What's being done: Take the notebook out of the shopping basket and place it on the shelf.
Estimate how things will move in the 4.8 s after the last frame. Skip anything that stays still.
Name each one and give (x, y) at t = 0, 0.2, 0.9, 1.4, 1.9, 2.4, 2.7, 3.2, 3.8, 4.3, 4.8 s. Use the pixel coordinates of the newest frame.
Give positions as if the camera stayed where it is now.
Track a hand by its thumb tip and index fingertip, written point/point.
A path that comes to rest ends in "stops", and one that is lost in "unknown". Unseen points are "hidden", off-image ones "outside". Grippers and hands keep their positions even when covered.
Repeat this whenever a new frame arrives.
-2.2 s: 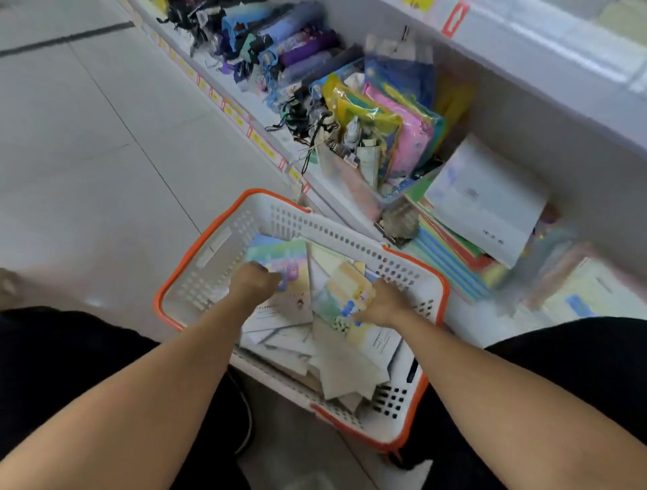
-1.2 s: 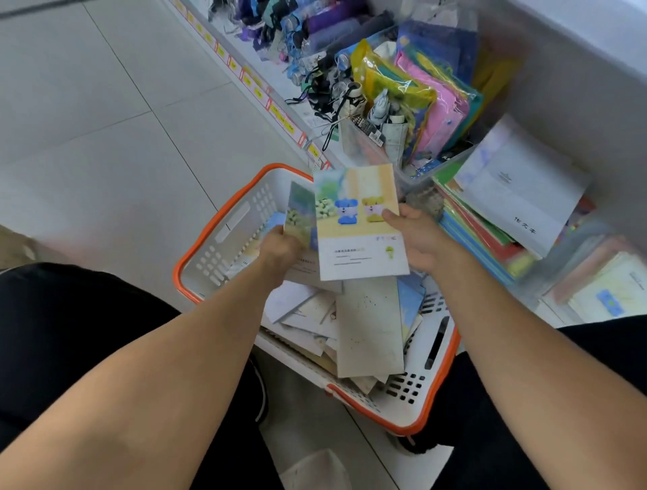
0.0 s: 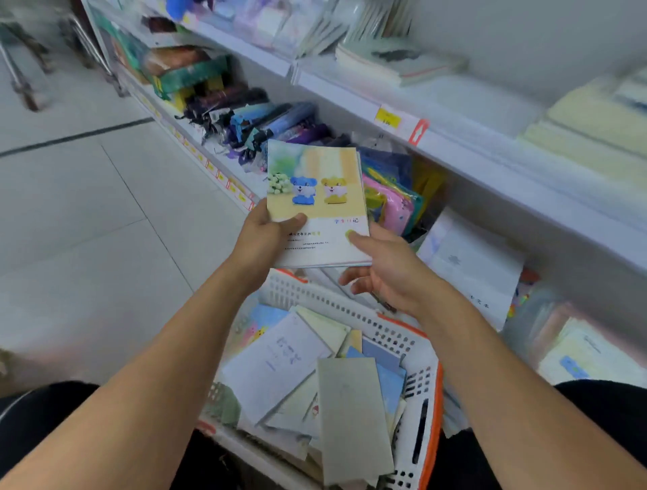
yellow notebook with two koalas: (317, 203) (370, 98) (409, 37) (404, 42) stops
plain gray-cream notebook: (354, 418) (354, 418) (354, 418) (354, 418) (354, 418) (349, 417) (326, 360) (229, 316) (251, 296) (334, 121) hidden
white notebook with lavender print: (275, 365) (275, 365) (275, 365) (275, 365) (275, 365) (275, 365) (275, 365) (262, 372) (313, 302) (380, 187) outside
left hand: (303, 216)/(296, 201) (340, 92)/(323, 75) (355, 54)/(352, 54) (339, 58)/(340, 54) (296, 245)/(297, 251) (332, 405)/(320, 409) (310, 345)/(312, 344) (204, 309)/(208, 311) (244, 277)/(248, 279) (345, 201)/(347, 179) outside/(383, 11)
right hand: (347, 227)/(334, 227) (398, 131)/(386, 115) (408, 49)/(406, 45) (398, 57)/(417, 55) (343, 163)/(348, 182) (344, 387)/(369, 388) (351, 324)/(356, 340) (295, 367)/(324, 348) (363, 246)/(359, 235) (403, 140)/(421, 132) (471, 35)/(469, 24)

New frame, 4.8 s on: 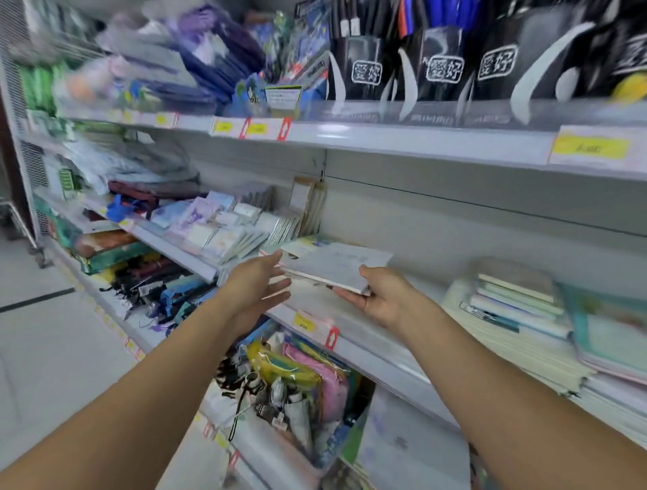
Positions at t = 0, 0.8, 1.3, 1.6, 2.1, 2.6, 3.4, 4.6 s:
white notebook with lavender print: (338, 265) (319, 245) stops
left hand: (281, 251)/(285, 257) (247, 270)/(252, 271) (229, 327)/(232, 330) outside outside outside outside outside
right hand: (355, 270)/(351, 265) (307, 261)/(328, 259) (315, 244)/(320, 236) outside outside outside outside outside

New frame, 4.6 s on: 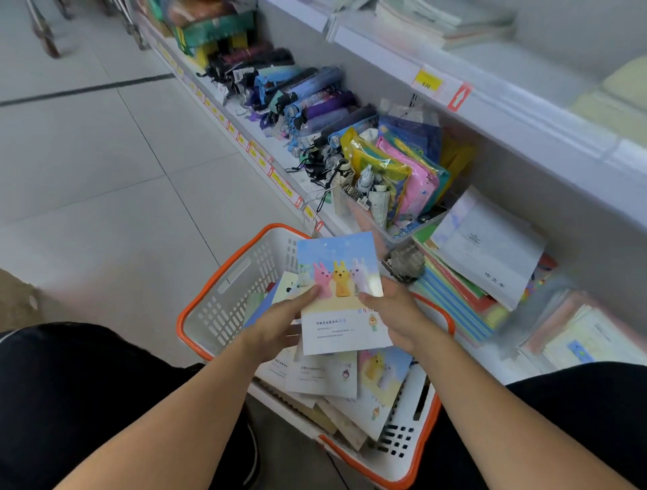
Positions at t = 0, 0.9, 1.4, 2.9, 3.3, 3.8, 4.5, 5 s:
blue notebook with three rabbits: (342, 293) outside outside hidden hidden hidden outside outside
pastel green notebook with blue and purple figures: (323, 374) hidden hidden (329, 341) (314, 304) (313, 272) hidden hidden
blue notebook with three rabbits: (378, 384) (378, 384) (378, 384) (378, 384) (372, 369) (372, 338) (361, 203) (440, 13)
left hand: (322, 291)/(322, 303) outside outside/(405, 0) (315, 346)/(306, 348) (304, 308)/(303, 304) (302, 284)/(308, 280) (338, 214)/(341, 205) (387, 6)/(395, 26)
right hand: (360, 295)/(353, 279) outside (469, 9)/(470, 1) (348, 352)/(356, 358) (367, 342)/(393, 322) (384, 314)/(384, 312) (387, 219)/(377, 213) (454, 65)/(444, 50)

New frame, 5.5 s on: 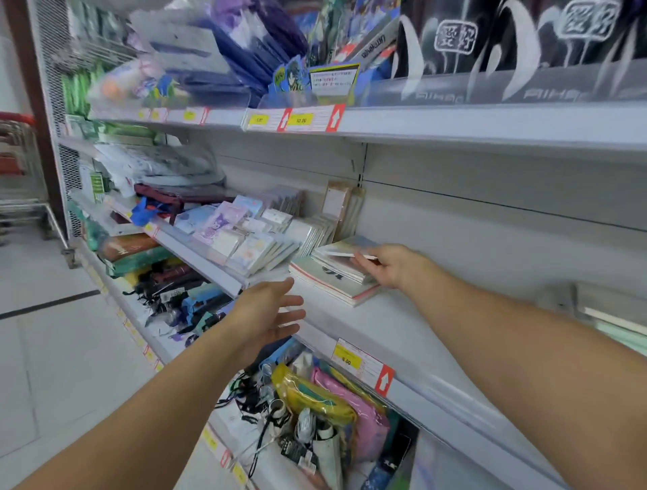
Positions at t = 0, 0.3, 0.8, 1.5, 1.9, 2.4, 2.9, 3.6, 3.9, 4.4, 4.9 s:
green notebook with two pink bears: hidden hidden hidden outside outside outside outside outside outside (289, 389) hidden
light blue notebook with small illustration: hidden hidden hidden hidden hidden hidden outside outside outside (358, 413) (381, 250)
left hand: (291, 277)/(293, 283) (289, 285)/(291, 291) (281, 332)/(283, 342) outside outside outside outside outside outside (311, 433)/(315, 401) (332, 263)/(331, 263)
right hand: (360, 256)/(358, 252) (351, 276)/(362, 269) (356, 250)/(369, 260) outside outside outside outside outside outside (396, 467)/(380, 424) (392, 270)/(391, 260)

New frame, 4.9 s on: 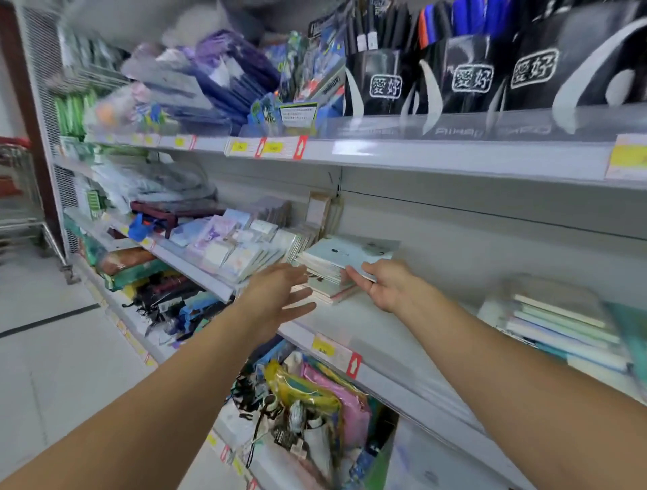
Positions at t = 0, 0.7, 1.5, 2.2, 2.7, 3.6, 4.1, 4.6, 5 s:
light blue notebook with small illustration: (350, 254) (336, 256) (331, 258) hidden hidden hidden (334, 303) hidden hidden
yellow notebook with two koalas: hidden hidden hidden outside outside outside outside (321, 284) (337, 256)
left hand: (304, 267)/(304, 267) (274, 277)/(277, 277) (256, 321)/(258, 324) outside outside outside outside (281, 284)/(291, 290) (277, 277)/(280, 280)
right hand: (359, 271)/(360, 262) (331, 268)/(345, 270) (331, 267)/(344, 256) outside outside outside outside (346, 307)/(340, 297) (342, 269)/(343, 261)

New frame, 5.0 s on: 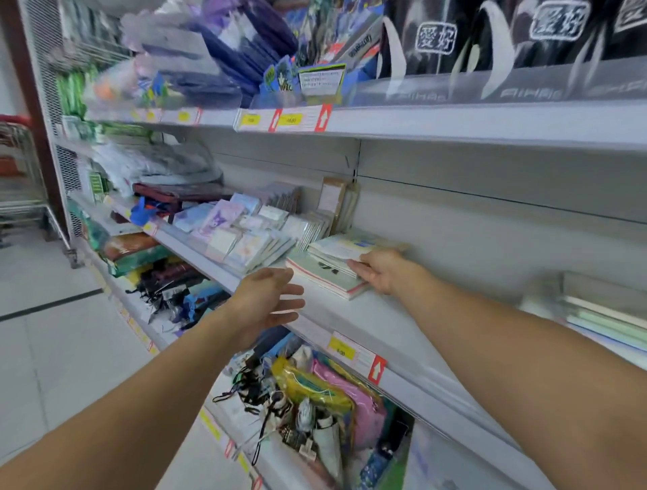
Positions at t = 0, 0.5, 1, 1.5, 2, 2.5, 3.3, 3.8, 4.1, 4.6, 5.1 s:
yellow notebook with two koalas: (356, 248) (347, 246) hidden hidden hidden hidden hidden (366, 272) hidden hidden hidden
gray-blue photo studio notebook: outside outside outside outside outside outside outside (397, 371) hidden hidden hidden
pink notebook with teapot: outside outside outside outside outside outside outside (327, 401) (367, 253) (361, 245) (359, 243)
left hand: (291, 269)/(294, 273) (277, 303)/(281, 308) outside outside outside outside outside (307, 406)/(305, 375) (326, 263)/(316, 261) (301, 268)/(304, 271) (290, 288)/(296, 292)
right hand: (360, 261)/(361, 253) (354, 252)/(363, 248) outside outside outside outside outside (371, 432)/(350, 411) (389, 271)/(374, 260) (347, 267)/(357, 254) (359, 260)/(370, 257)

